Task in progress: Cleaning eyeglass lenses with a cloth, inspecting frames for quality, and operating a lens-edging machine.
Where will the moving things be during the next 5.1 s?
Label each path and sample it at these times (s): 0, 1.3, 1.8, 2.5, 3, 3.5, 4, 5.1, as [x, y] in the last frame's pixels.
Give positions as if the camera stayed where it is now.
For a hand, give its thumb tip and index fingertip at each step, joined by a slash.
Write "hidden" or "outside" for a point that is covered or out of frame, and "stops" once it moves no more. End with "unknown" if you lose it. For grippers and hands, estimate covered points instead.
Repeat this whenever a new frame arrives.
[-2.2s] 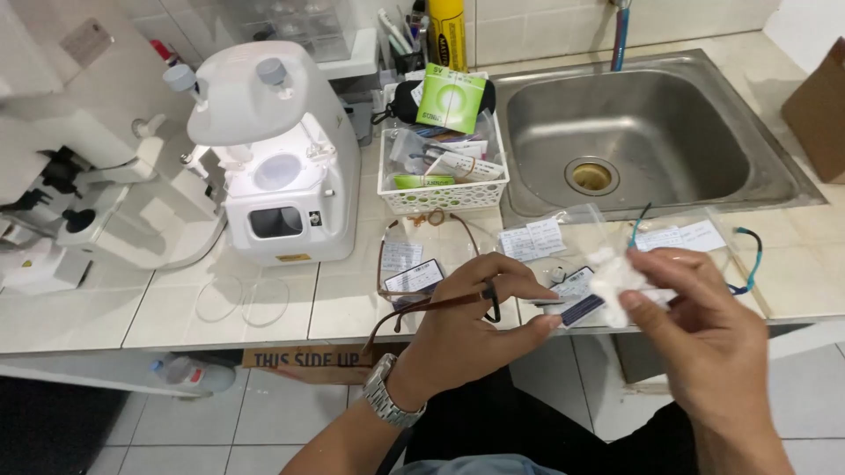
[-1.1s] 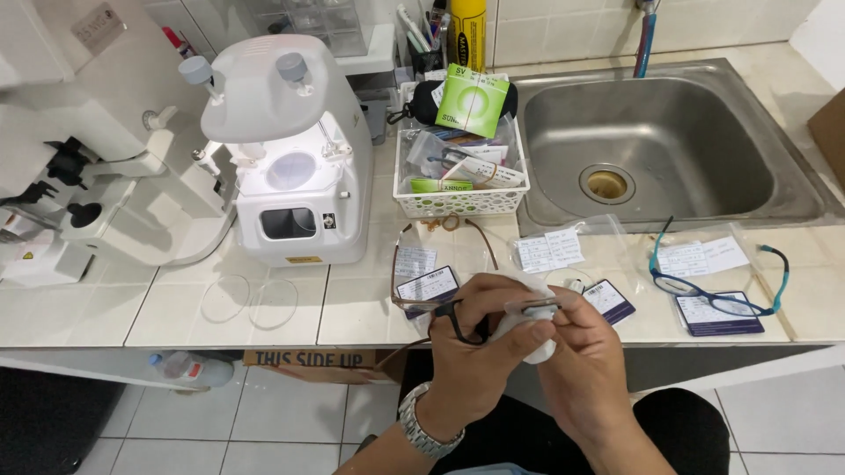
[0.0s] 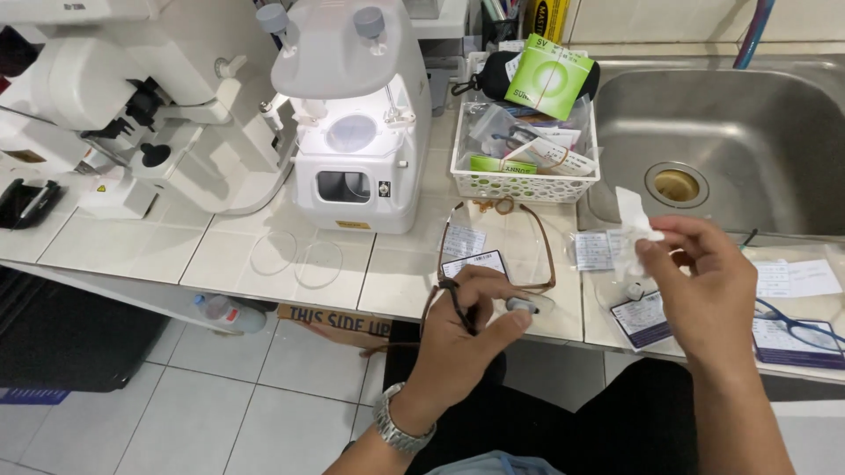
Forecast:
black eyeglass frame with brown arms: [458, 306] hidden [503, 473] [505, 377] [488, 307] [534, 244] [471, 217] [471, 158]
white tissue: [631, 237] [647, 259] [613, 363] [523, 400] [566, 361] [572, 250] [612, 199] [581, 252]
clear lens with blocking pad: [523, 305] [618, 240] [608, 259] [608, 259] [608, 259] hidden hidden [623, 210]
right hand: [644, 242]/[652, 224] [633, 238]/[633, 241] [626, 346]/[606, 298] [517, 413]/[502, 394] [555, 311]/[545, 308] [539, 231]/[551, 230] [603, 225]/[607, 210] [624, 229]/[635, 214]

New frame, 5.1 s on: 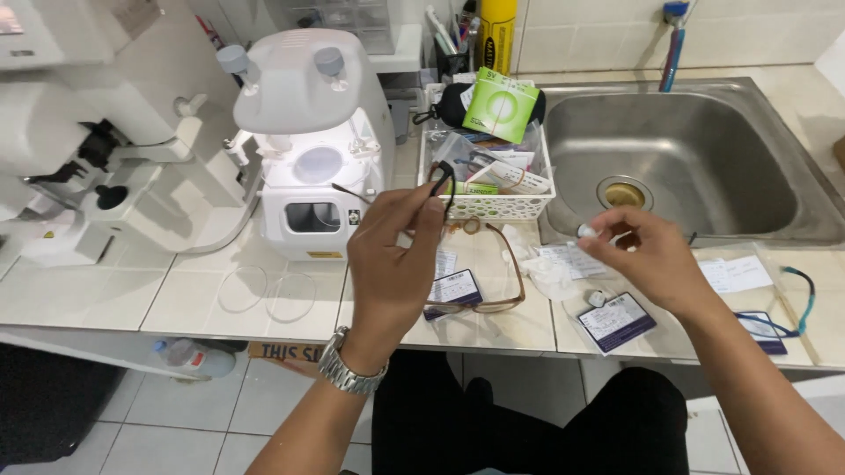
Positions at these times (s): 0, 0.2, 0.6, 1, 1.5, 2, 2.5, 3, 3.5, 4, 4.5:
black eyeglass frame with brown arms: [441, 193] [495, 222] [544, 243] [532, 264] [536, 279] [535, 287] [543, 285] [552, 286] [553, 288] [542, 290] [537, 292]
clear lens with blocking pad: [585, 231] [564, 211] [524, 227] [513, 242] [514, 260] [514, 270] [522, 278] stops
left hand: [434, 204]/[446, 182] [463, 208]/[474, 188] [495, 233]/[504, 219] [486, 243]/[493, 226] [488, 260]/[491, 233] [490, 270]/[496, 244] [500, 289]/[502, 266] [494, 291]/[493, 281] [494, 287]/[492, 288] [495, 284]/[489, 287] [513, 299]/[506, 298]
right hand: [587, 248]/[595, 234] [559, 228]/[572, 210] [520, 242]/[544, 218] [539, 256]/[525, 230] [540, 280]/[525, 243] [539, 283]/[524, 289] [547, 276]/[536, 286] [531, 309]/[523, 284] [533, 305]/[527, 293] [524, 310]/[530, 312] [526, 306]/[526, 304]

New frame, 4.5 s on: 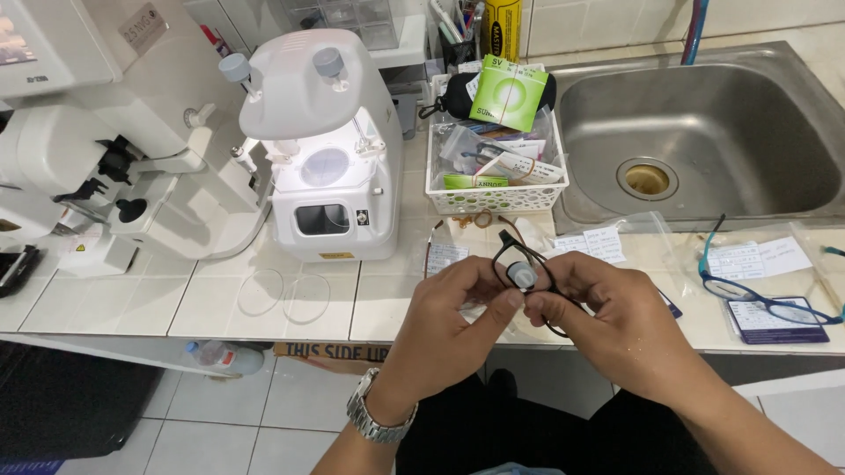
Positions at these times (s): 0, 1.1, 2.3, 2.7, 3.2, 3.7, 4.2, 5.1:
black eyeglass frame with brown arms: [541, 284] [598, 236] [632, 171] [635, 158] [627, 172] [617, 183] [649, 131] [616, 131]
clear lens with blocking pad: [522, 274] [546, 237] [568, 193] [565, 180] [556, 191] [560, 200] [582, 159] [548, 157]
left hand: [514, 293]/[508, 291] [474, 260]/[489, 244] [513, 217]/[510, 199] [524, 198]/[519, 190] [518, 204]/[512, 198] [522, 208]/[514, 199] [562, 207]/[534, 92] [532, 193]/[525, 111]
right hand: [532, 298]/[532, 295] [576, 264]/[548, 228] [624, 210]/[584, 159] [633, 192]/[587, 161] [606, 201]/[593, 191] [598, 200]/[576, 216] [653, 152]/[614, 127] [618, 154]/[603, 138]

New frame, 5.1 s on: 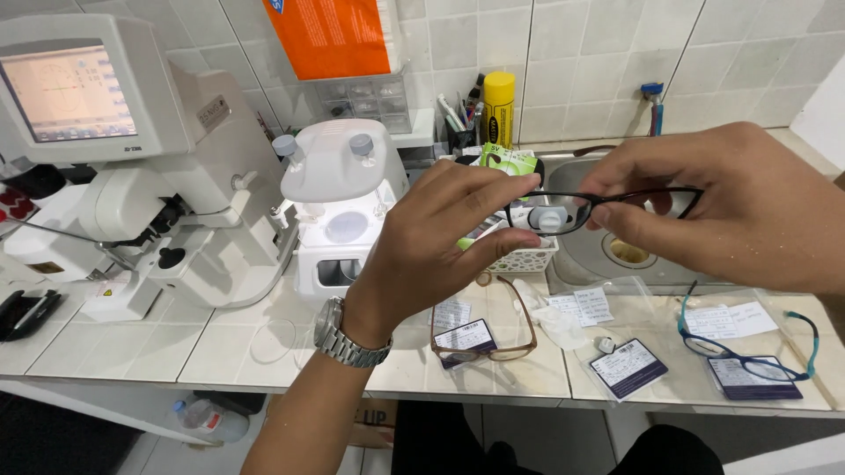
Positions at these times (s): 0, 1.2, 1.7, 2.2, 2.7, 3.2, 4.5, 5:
black eyeglass frame with brown arms: [597, 201] [593, 210] [617, 252] [607, 277] [605, 308] [621, 316] outside hidden
clear lens with blocking pad: [548, 218] [540, 227] [573, 266] [582, 288] hidden hidden outside hidden
clear lens with blocking pad: [605, 344] [605, 344] [605, 344] [605, 344] [605, 344] [605, 344] outside outside
left hand: [538, 243]/[532, 184] [528, 255]/[514, 203] [551, 284]/[545, 245] [596, 299]/[604, 276] [586, 320]/[573, 304] [594, 309]/[590, 288] outside outside
right hand: [600, 218]/[588, 206] [617, 224]/[582, 202] [652, 252]/[641, 234] [635, 276]/[625, 265] [628, 315]/[622, 293] [593, 375]/[620, 336] outside outside

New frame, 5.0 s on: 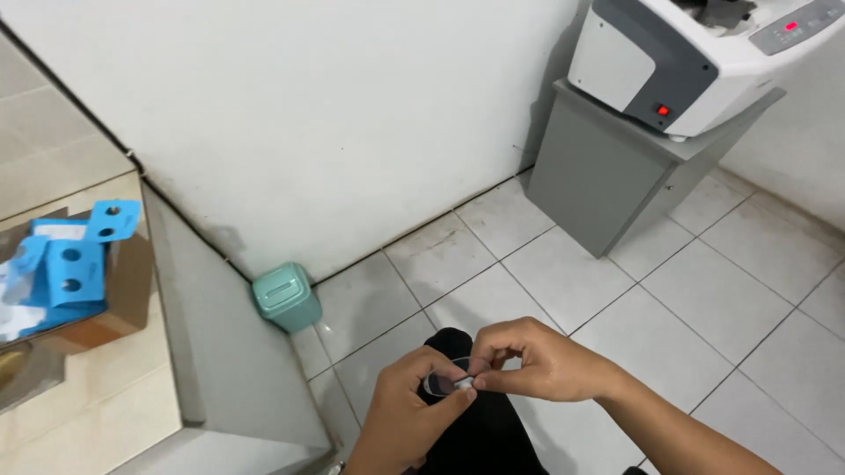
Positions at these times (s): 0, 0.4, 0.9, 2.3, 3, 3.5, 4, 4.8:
clear lens with blocking pad: [461, 381] [663, 259] [796, 127] outside outside outside stops
left hand: [470, 387]/[461, 384] [673, 264]/[664, 262] [769, 119]/[764, 116] [809, 20]/[802, 15] [777, 6]/[777, 8] stops
right hand: [470, 381]/[472, 385] [680, 254]/[681, 258] [806, 120]/[805, 125] outside outside outside outside outside

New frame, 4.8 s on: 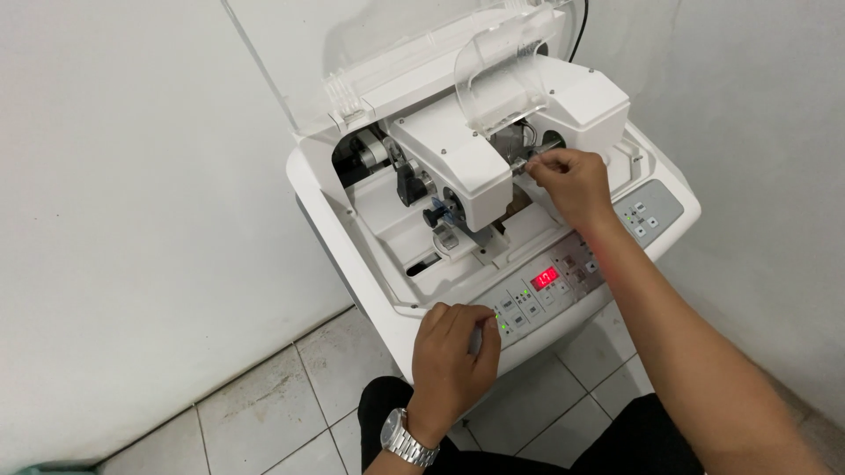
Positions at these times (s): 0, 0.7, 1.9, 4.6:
large clear machine lid: [383, 46] [383, 46] [383, 46] [431, 97]
left hand: [490, 318]/[493, 317] [489, 318]/[493, 316] [478, 151]/[470, 131] [582, 146]/[559, 130]
right hand: [529, 163]/[528, 166] [542, 174]/[534, 160] [544, 181]/[548, 166] [635, 285]/[617, 261]

